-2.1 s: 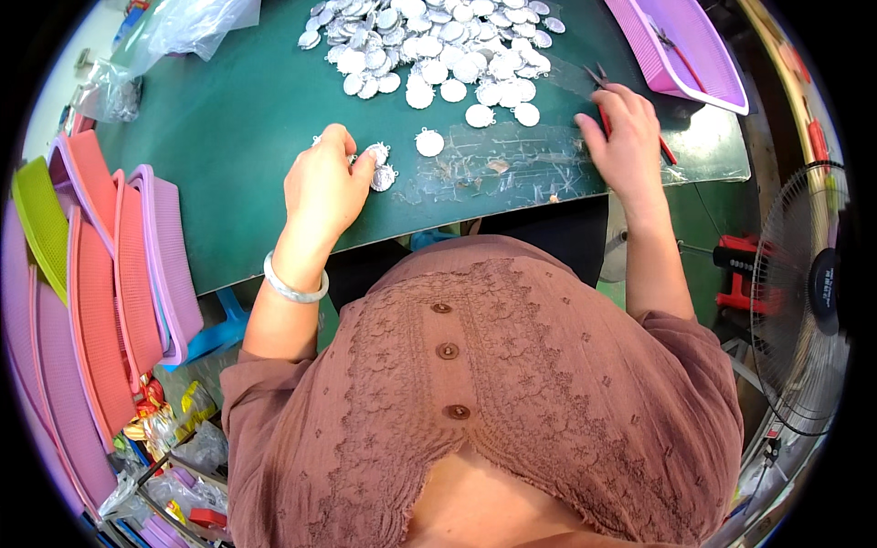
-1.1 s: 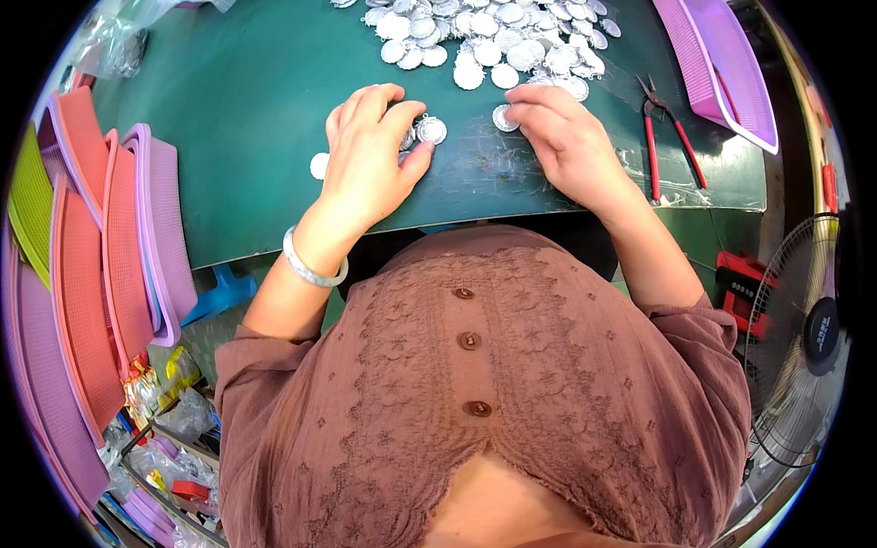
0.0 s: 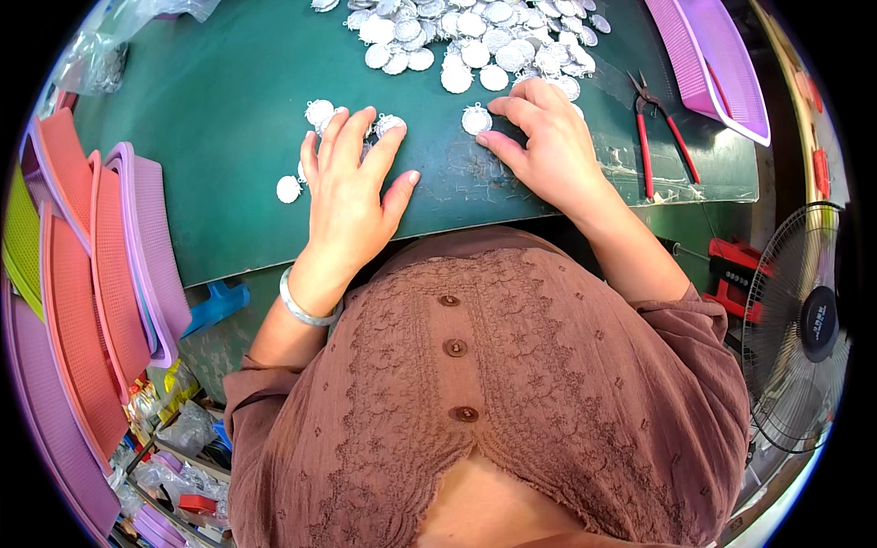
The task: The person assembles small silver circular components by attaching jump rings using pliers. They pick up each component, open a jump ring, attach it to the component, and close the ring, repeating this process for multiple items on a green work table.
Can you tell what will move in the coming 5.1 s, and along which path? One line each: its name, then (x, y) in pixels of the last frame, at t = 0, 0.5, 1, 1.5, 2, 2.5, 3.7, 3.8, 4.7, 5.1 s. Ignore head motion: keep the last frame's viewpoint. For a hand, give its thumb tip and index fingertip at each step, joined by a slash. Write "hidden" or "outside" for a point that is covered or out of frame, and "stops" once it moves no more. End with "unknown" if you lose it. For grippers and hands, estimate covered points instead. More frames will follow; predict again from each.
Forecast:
round silver pendant: (477, 121) (477, 121) (451, 131) (427, 160) (425, 171) (432, 180) (439, 179) (440, 180) (424, 182) (428, 179)
left hand: (405, 173)/(399, 129) (404, 174)/(400, 132) (428, 148)/(431, 138) (409, 155)/(425, 159) (404, 166)/(418, 175) (419, 180)/(431, 185) (415, 174)/(430, 185) (417, 176)/(431, 186) (405, 187)/(418, 184) (406, 185)/(422, 180)
right hand: (486, 135)/(496, 113) (483, 135)/(493, 107) (457, 156)/(468, 124) (434, 189)/(444, 147) (430, 198)/(439, 158) (442, 176)/(434, 164) (449, 161)/(455, 174) (448, 162)/(453, 175) (433, 166)/(435, 176) (436, 162)/(435, 174)

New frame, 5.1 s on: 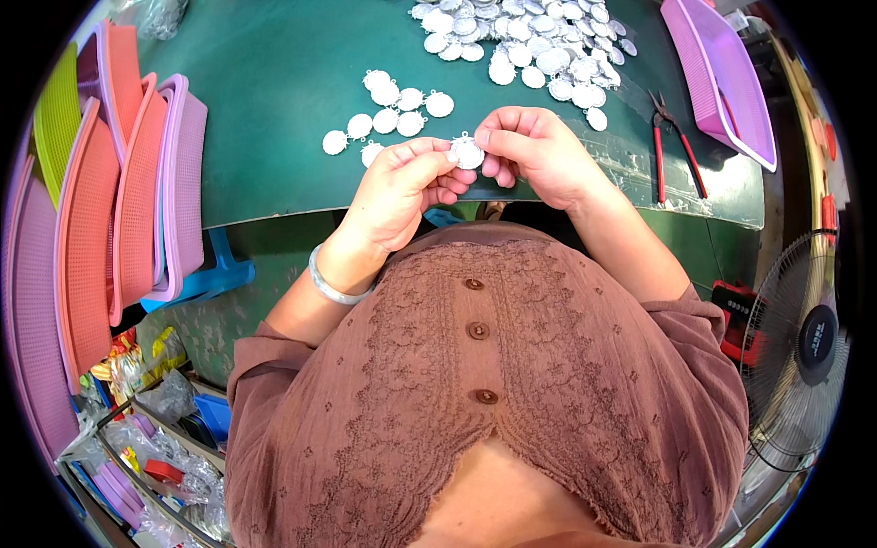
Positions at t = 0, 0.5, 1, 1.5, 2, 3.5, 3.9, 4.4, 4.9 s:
round silver pendant: (467, 152) (467, 147) (465, 150) (433, 133) hidden hidden hidden hidden hidden
round silver pendant: (502, 73) (502, 73) (502, 73) (500, 73) (497, 81) (474, 115) stops
round silver pendant: hidden hidden hidden hidden hidden (540, 89) (624, 124) (654, 87) (661, 88)
left hand: (448, 152)/(462, 152) (456, 145)/(468, 150) (448, 158)/(461, 129) (437, 140)/(425, 132) (443, 137)/(446, 102) (442, 144)/(444, 108) (449, 141)/(458, 100) (458, 131)/(474, 104) (456, 129)/(466, 103)
right hand: (478, 136)/(474, 148) (479, 134)/(474, 141) (485, 148)/(474, 131) (513, 102)/(501, 80) (516, 95)/(503, 76) (548, 97)/(554, 91) (628, 117)/(624, 113) (663, 84)/(660, 78) (652, 119)/(656, 91)

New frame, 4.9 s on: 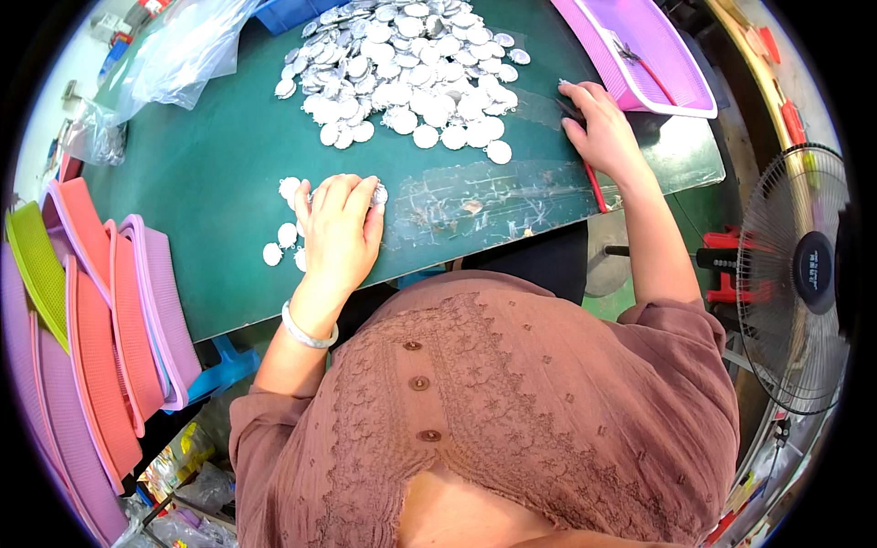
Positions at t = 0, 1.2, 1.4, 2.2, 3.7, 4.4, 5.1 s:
round silver pendant: hidden (416, 173) (416, 171) (384, 194) (385, 215) stops
left hand: (373, 208)/(373, 182) (377, 210)/(368, 185) (374, 211)/(366, 182) (366, 201)/(388, 179) (374, 221)/(391, 196) (369, 224)/(390, 196) (366, 216)/(385, 201)
right hand: (568, 120)/(564, 88) (429, 158)/(423, 137) (423, 158)/(424, 143) (403, 203)/(387, 179) (394, 218)/(392, 207) stops

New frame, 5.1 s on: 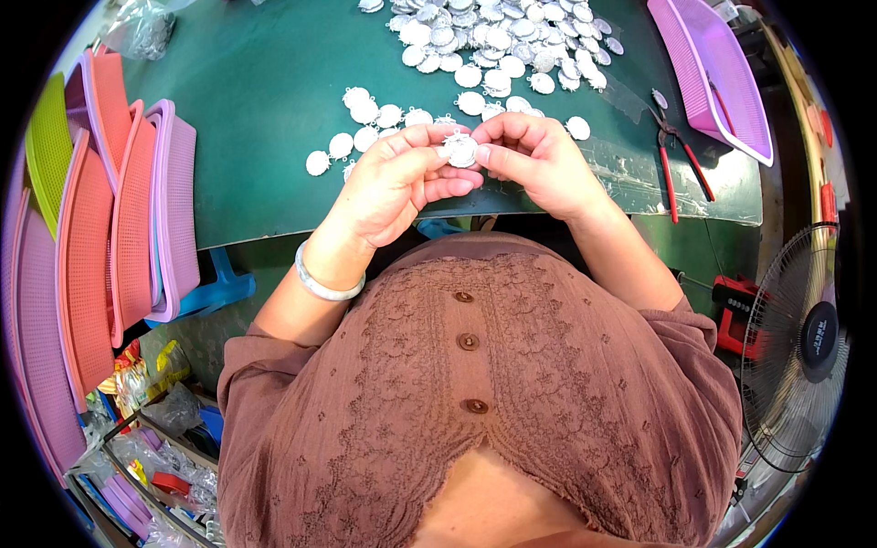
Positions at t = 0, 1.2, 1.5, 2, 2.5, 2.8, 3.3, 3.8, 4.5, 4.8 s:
round silver pendant: (445, 127) (445, 127) (445, 127) (445, 127) (445, 127) (446, 127) (459, 142) (437, 159) hidden hidden
round silver pendant: (460, 151) (463, 153) (467, 150) (460, 152) (422, 164) (414, 157) (415, 159) hidden hidden hidden
round silver pendant: hidden hidden hidden hidden (470, 102) (470, 102) (470, 102) (470, 102) (461, 122) (458, 145)
left hand: (442, 143)/(463, 135) (441, 144)/(458, 141) (446, 150)/(457, 141) (455, 170)/(446, 108) (418, 171)/(412, 169) (415, 164)/(400, 151) (424, 172)/(411, 118) (441, 174)/(445, 138) (410, 143)/(416, 111) (409, 144)/(417, 111)
right hand: (473, 152)/(468, 147) (478, 153)/(472, 151) (480, 154)/(473, 148) (496, 139)/(491, 128) (469, 142)/(474, 122) (453, 138)/(461, 118) (488, 145)/(469, 125) (476, 154)/(468, 141) (472, 116)/(475, 117) (480, 125)/(481, 118)

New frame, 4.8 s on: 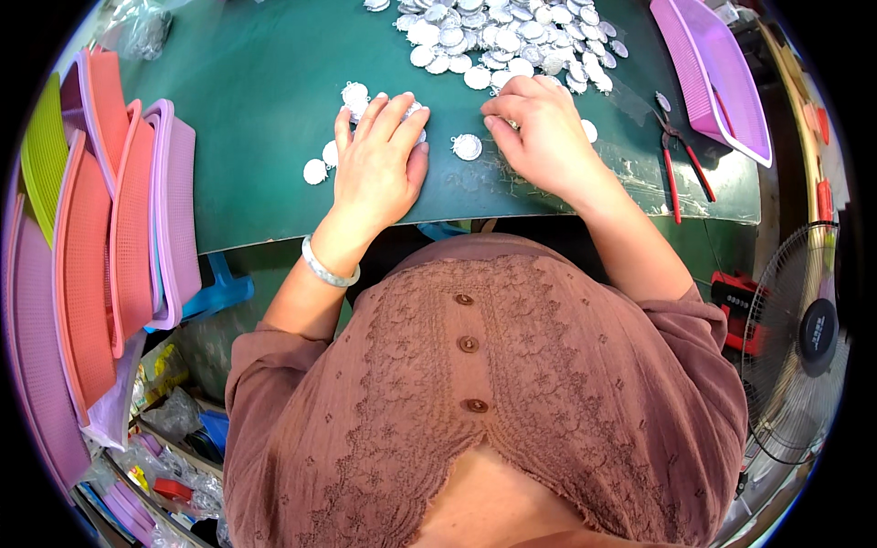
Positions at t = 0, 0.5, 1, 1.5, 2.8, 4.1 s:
round silver pendant: (467, 147) (456, 151) (440, 152) (436, 151) hidden hidden
round silver pendant: hidden hidden (491, 129) (485, 134) (458, 144) hidden
round silver pendant: hidden hidden hidden hidden (539, 138) (453, 145)
round silver pendant: hidden hidden hidden hidden (527, 109) (485, 125)
left hand: (417, 145)/(426, 112) (434, 159)/(431, 122) (433, 166)/(444, 140) (424, 162)/(440, 132) (447, 156)/(456, 141) (442, 160)/(447, 144)
right hand: (490, 126)/(490, 119) (470, 161)/(470, 134) (504, 147)/(497, 126) (491, 145)/(500, 125) (547, 153)/(551, 122) (501, 143)/(495, 133)

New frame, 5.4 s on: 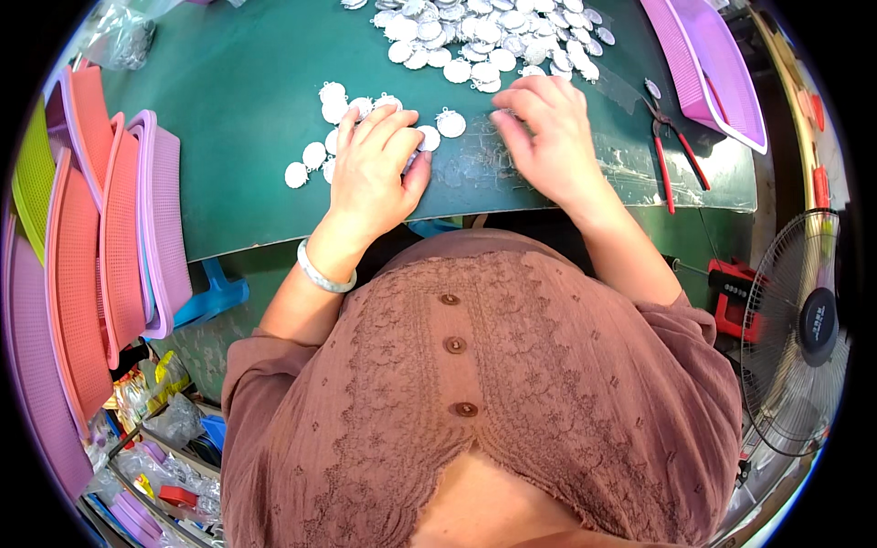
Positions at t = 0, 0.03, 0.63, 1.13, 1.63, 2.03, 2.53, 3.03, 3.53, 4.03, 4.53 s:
round silver pendant: (451, 123) (451, 123) (430, 130) hidden hidden hidden hidden hidden hidden hidden hidden
round silver pendant: (509, 106) (509, 106) (508, 118) (481, 127) (460, 128) (441, 125) (439, 130) (429, 135) (430, 136) (429, 136) hidden
round silver pendant: hidden hidden hidden hidden hidden hidden (490, 113) (474, 118) (463, 115) (448, 130) hidden
left hand: (419, 153)/(420, 137) (418, 153)/(419, 137) (421, 146)/(434, 127) (403, 143)/(417, 121) (407, 145)/(419, 121) (411, 150)/(419, 120) (426, 159)/(435, 130) (420, 157)/(423, 136) (423, 158)/(424, 139) (423, 159)/(425, 135) (410, 137)/(421, 105)
right hand: (491, 123)/(494, 107) (504, 115)/(503, 102) (508, 133)/(502, 102) (471, 142)/(490, 116) (466, 144)/(473, 117) (452, 144)/(449, 125) (492, 131)/(494, 106) (479, 133)/(485, 107) (460, 137)/(472, 121) (470, 149)/(465, 128) (495, 95)/(483, 71)

